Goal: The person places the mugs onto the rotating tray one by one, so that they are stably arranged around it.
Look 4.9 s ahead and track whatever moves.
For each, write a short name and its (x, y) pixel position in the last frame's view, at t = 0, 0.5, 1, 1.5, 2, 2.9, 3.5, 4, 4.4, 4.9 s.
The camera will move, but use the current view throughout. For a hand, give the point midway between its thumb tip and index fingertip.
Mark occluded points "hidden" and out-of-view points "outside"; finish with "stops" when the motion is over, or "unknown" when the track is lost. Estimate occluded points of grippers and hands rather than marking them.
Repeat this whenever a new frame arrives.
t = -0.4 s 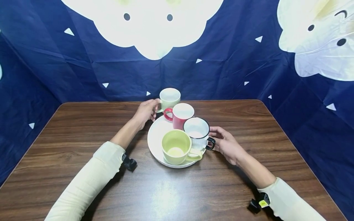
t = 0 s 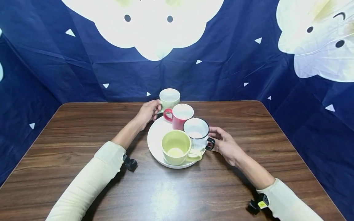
pale green ribbed mug: (169, 99) (169, 99) (166, 98) (161, 98) (154, 100) (148, 106) (144, 109) (140, 112) (139, 113) (138, 115)
left hand: (154, 105) (153, 106) (151, 106) (145, 105) (137, 106) (129, 113) (124, 117) (119, 120) (118, 122) (117, 125)
right hand: (202, 135) (202, 134) (202, 133) (202, 132) (201, 132) (200, 130) (200, 129) (200, 127) (203, 128) (204, 136)

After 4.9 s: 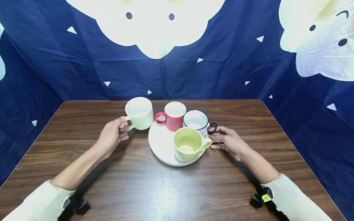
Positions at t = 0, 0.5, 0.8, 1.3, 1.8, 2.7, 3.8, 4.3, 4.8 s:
pale green ribbed mug: (139, 114) (137, 115) (137, 117) (135, 119) (134, 122) (129, 128) (126, 135) (127, 139) (127, 145)
left hand: (118, 123) (115, 125) (114, 127) (112, 130) (110, 133) (104, 141) (99, 148) (98, 153) (97, 160)
right hand: (205, 135) (203, 137) (203, 138) (203, 137) (203, 133) (202, 130) (200, 123) stops

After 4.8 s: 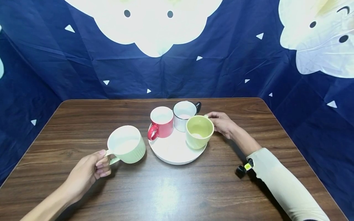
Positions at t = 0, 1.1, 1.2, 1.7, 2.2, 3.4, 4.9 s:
pale green ribbed mug: (127, 144) (140, 148) (142, 148) (152, 146) (160, 147) (174, 142) (175, 141)
left hand: (96, 159) (108, 163) (109, 163) (120, 159) (129, 160) (150, 156) (154, 151)
right hand: (200, 120) (204, 133) (204, 134) (204, 136) (204, 134) stops

